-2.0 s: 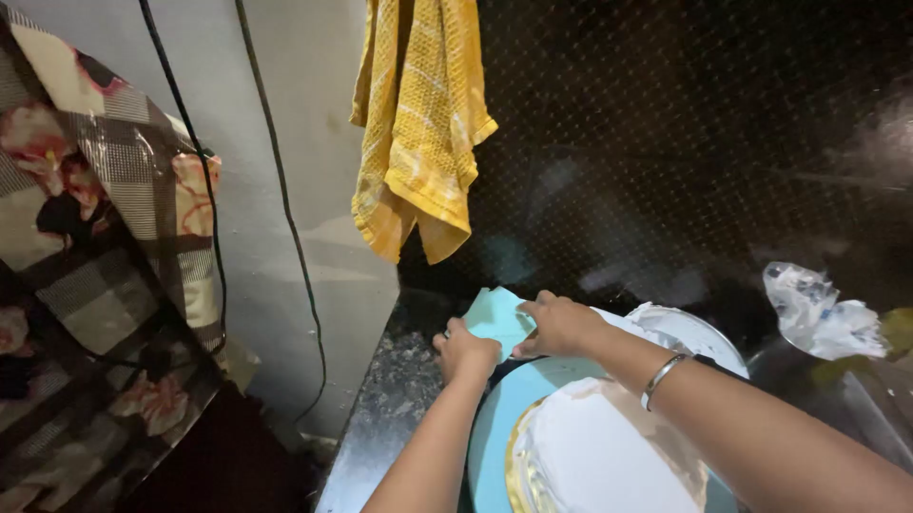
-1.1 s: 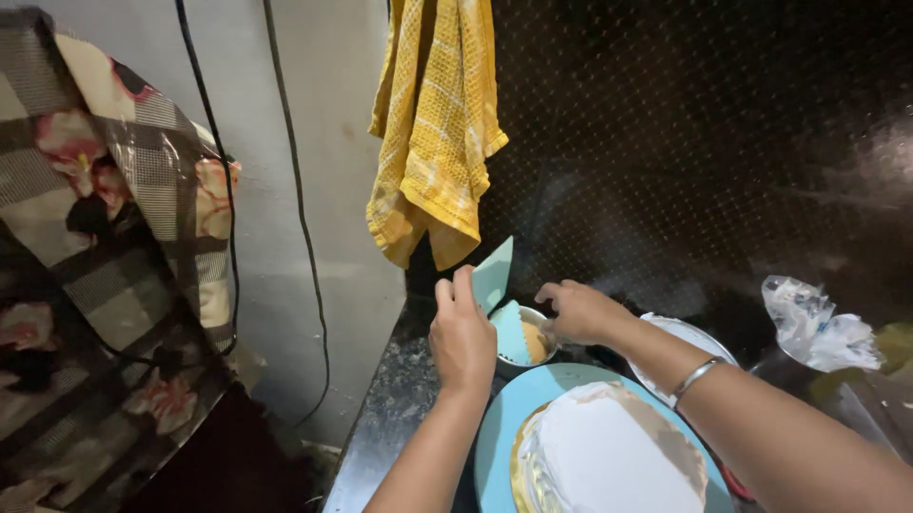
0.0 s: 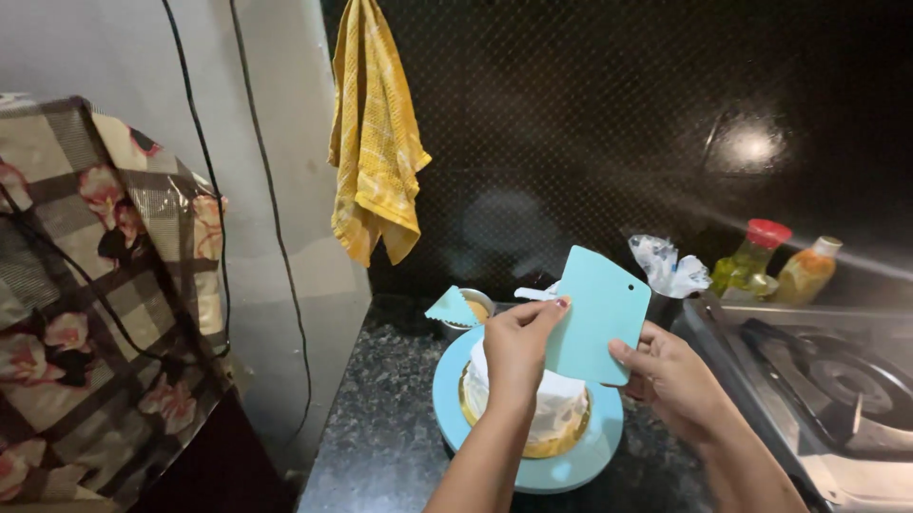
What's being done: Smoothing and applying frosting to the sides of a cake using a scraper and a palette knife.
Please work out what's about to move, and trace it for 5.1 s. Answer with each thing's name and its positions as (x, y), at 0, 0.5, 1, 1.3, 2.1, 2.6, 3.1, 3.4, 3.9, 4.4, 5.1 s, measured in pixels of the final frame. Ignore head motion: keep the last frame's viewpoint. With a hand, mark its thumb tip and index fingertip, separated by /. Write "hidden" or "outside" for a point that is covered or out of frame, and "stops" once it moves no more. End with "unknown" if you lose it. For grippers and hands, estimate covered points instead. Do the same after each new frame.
rectangular teal cake scraper: (596, 316) (618, 346) (619, 344) (608, 341) (595, 347) (647, 328) (635, 348) (613, 351) (600, 352) (609, 354) (612, 358)
blue cake turntable: (531, 408) (531, 408) (531, 408) (531, 408) (531, 408) (531, 408) (528, 392) (530, 391) (527, 385) (531, 378) (530, 371)
white frosted cake on gold board: (542, 399) (542, 399) (542, 399) (542, 399) (542, 399) (542, 399) (527, 370) (528, 368) (530, 363) (537, 357) (539, 345)
left hand: (561, 303)/(562, 305) (583, 273)/(588, 274) (585, 296)/(586, 283) (574, 295)/(558, 257) (557, 344)/(561, 337) (551, 367)/(561, 315) (437, 346)/(455, 360) (440, 348)/(453, 363) (469, 381)/(470, 403) (472, 386)/(474, 411) (480, 386)/(476, 403)
right hand: (615, 341)/(600, 336) (641, 368)/(617, 351) (646, 355)/(624, 341) (636, 353)/(618, 338) (624, 363)/(623, 353) (672, 353)/(666, 343) (653, 375)/(665, 367) (626, 377)/(637, 366) (609, 382)/(622, 366) (613, 383)/(629, 370) (613, 389)/(630, 375)

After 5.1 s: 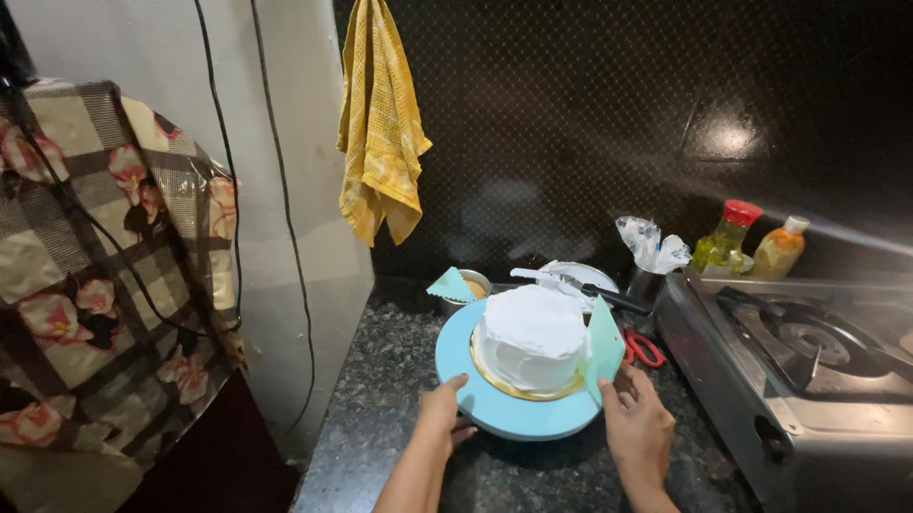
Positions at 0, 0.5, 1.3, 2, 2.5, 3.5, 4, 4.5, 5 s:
left hand: (471, 381)/(467, 399) (471, 384)/(472, 399) (522, 414)/(524, 434) (495, 399)/(498, 418) (485, 390)/(492, 413) (491, 397)/(494, 409) (495, 401)/(502, 415) (494, 406)/(500, 413) (503, 412)/(506, 423)
right hand: (605, 379)/(622, 366) (591, 378)/(607, 363) (590, 379)/(606, 367) (596, 386)/(610, 369) (597, 387)/(611, 372) (594, 385)/(610, 370) (586, 385)/(599, 373) stops

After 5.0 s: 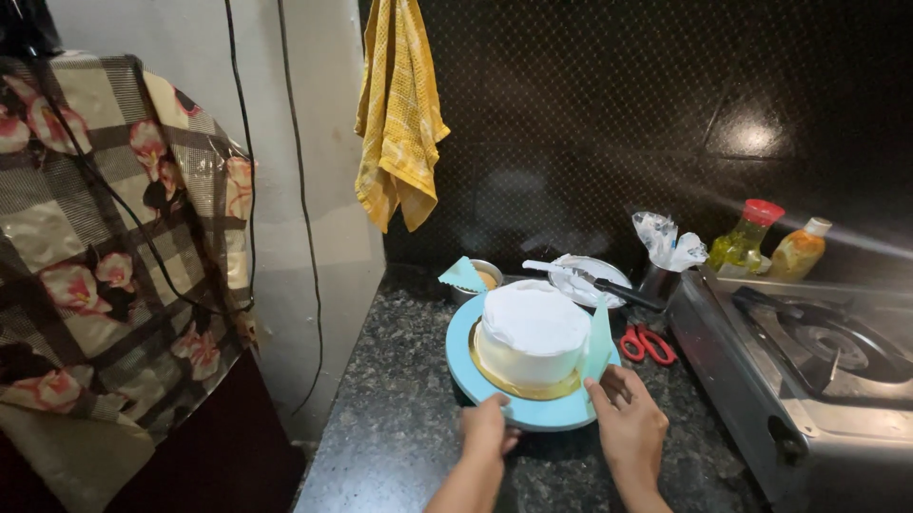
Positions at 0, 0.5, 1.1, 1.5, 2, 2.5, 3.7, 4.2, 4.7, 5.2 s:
left hand: (507, 400)/(508, 411) (529, 408)/(532, 416) (551, 416)/(545, 433) (530, 406)/(526, 418) (523, 407)/(523, 415) (538, 414)/(538, 428) (510, 392)/(499, 400) (506, 395)/(503, 407) (519, 401)/(514, 412) (524, 403)/(518, 412)

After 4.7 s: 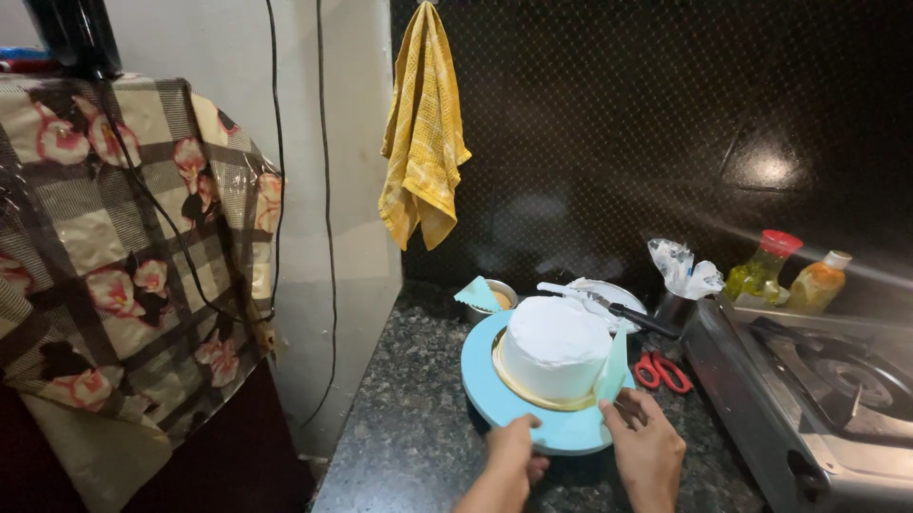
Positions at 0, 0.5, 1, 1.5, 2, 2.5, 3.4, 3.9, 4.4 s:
left hand: (538, 419)/(532, 431) (543, 421)/(536, 431) (538, 417)/(529, 431) (551, 433)/(545, 442) (558, 435)/(552, 448) (563, 446)/(556, 450) (537, 436)/(519, 446) (553, 443)/(550, 454) (557, 440)/(550, 445)

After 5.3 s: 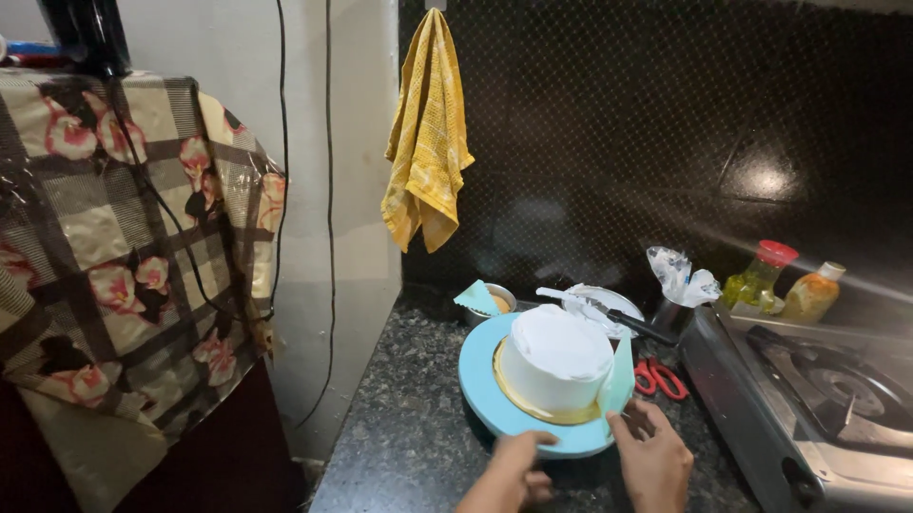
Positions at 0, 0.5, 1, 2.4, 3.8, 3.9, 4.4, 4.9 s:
left hand: (555, 441)/(544, 449) (535, 426)/(522, 427) (531, 425)/(518, 429) (540, 437)/(521, 440) (571, 456)/(556, 455) (584, 465)/(579, 462) (557, 457)/(540, 454) (558, 460)/(550, 461)

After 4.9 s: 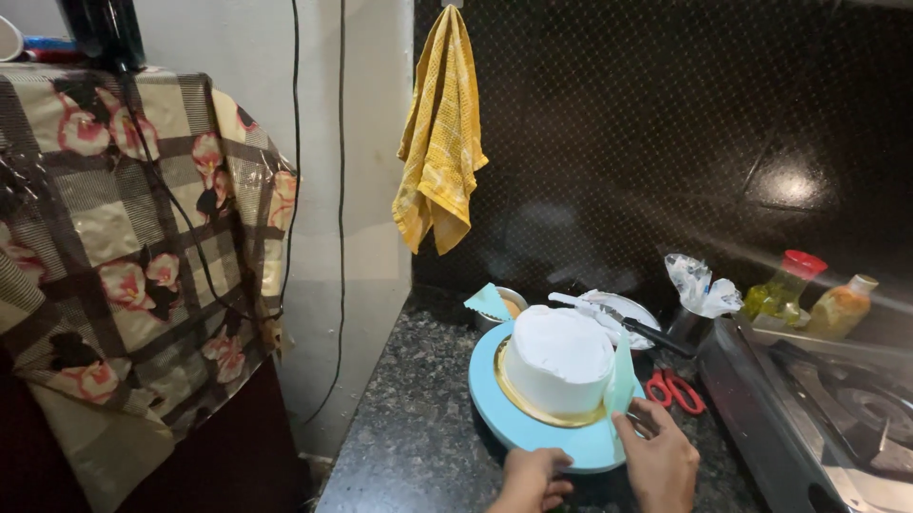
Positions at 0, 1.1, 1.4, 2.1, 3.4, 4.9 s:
rectangular teal cake scraper: (621, 382) (707, 334) (697, 300) (654, 216) (571, 252) (492, 339)
left hand: (564, 462)/(556, 464) (630, 420)/(636, 430) (632, 372)/(634, 383) (597, 238)/(601, 237) (557, 230)/(547, 236) (465, 339)/(473, 345)
right hand: (617, 415)/(633, 403) (716, 373)/(739, 369) (707, 337)/(728, 332) (695, 225)/(704, 207) (627, 308)/(628, 293) (648, 327)/(617, 314)

